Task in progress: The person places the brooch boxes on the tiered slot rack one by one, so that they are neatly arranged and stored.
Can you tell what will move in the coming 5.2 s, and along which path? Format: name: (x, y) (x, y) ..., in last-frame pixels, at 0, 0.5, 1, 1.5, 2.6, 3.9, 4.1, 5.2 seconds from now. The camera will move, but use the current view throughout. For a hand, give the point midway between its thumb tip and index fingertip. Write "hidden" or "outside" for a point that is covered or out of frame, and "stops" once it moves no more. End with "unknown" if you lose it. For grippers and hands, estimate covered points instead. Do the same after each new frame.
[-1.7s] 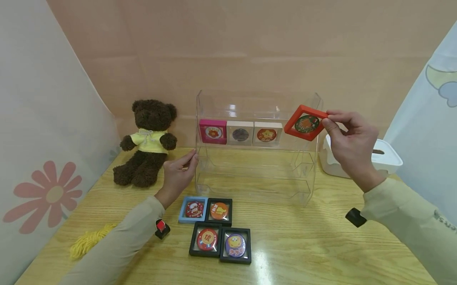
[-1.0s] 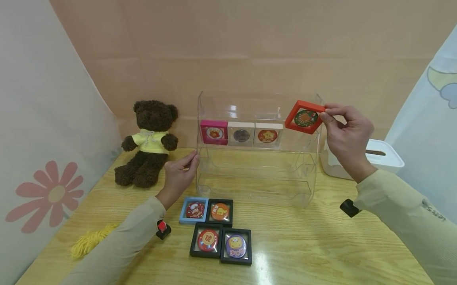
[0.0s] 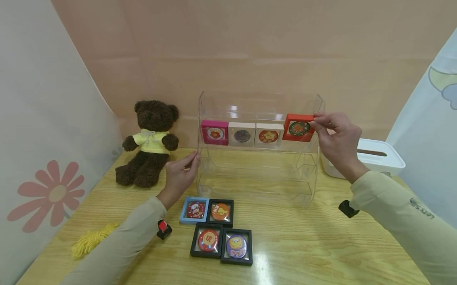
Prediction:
red brooch box with green badge: (299, 128) (298, 131) (297, 135) stops
right hand: (319, 119) (316, 123) (315, 125) (314, 131) (298, 150) (250, 246) (249, 245) (253, 250)

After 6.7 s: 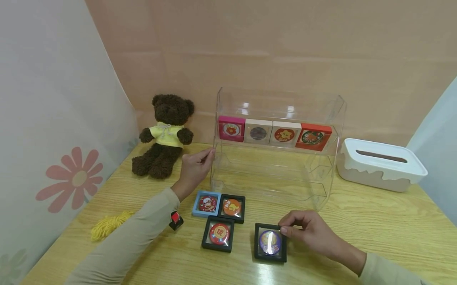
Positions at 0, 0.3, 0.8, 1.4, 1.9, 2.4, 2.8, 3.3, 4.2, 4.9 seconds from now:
black brooch box with purple badge: (270, 243) (274, 229) (278, 206) (274, 187) (267, 175) (256, 161) (249, 149) (245, 149) (235, 155) (230, 157)
right hand: (286, 234) (292, 222) (298, 202) (295, 186) (289, 175) (277, 160) (268, 148) (263, 148) (250, 154) (241, 153)

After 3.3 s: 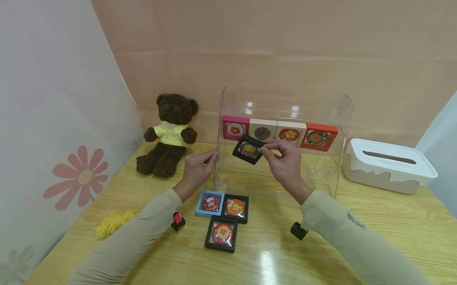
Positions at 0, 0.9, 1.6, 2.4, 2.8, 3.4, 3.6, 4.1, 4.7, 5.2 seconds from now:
black brooch box with purple badge: (248, 149) (238, 155) (233, 157) stops
right hand: (267, 148) (253, 154) (245, 153) (254, 177) (252, 205) (248, 210) stops

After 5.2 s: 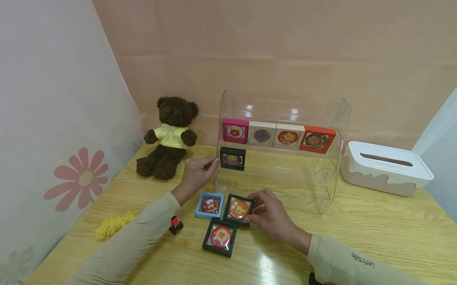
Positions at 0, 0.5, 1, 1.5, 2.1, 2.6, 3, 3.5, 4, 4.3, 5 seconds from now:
black brooch box with orange badge: (239, 210) (238, 206) (242, 204) (253, 188) (260, 171) (266, 156) (266, 154) (260, 159) (257, 161) stops
right hand: (249, 212) (252, 207) (257, 203) (268, 188) (278, 171) (284, 155) (284, 153) (275, 157) (271, 158) (271, 159) (254, 185)

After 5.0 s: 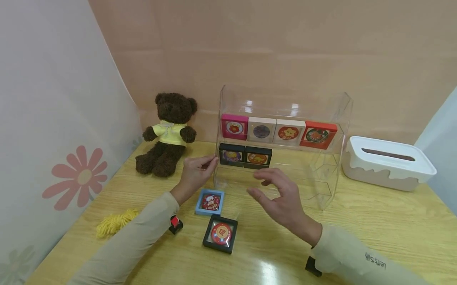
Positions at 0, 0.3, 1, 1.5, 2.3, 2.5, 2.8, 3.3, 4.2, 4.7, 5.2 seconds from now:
black brooch box with red badge: (221, 234) (221, 234) (221, 233) (224, 236) (238, 242) (244, 241) (254, 234) (268, 214) (287, 178) (292, 163) (291, 155)
right hand: (254, 183) (238, 213) (232, 235) (234, 241) (252, 237) (258, 234) (268, 227) (284, 207) (307, 173) (313, 159) (312, 150)

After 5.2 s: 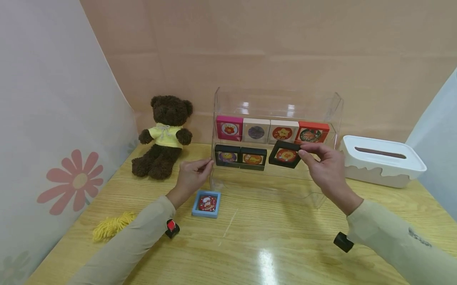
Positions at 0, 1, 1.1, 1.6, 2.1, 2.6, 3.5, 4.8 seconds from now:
right hand: (306, 150) (298, 158) (297, 158) (297, 156) (272, 177) (238, 199) (219, 203) (217, 204)

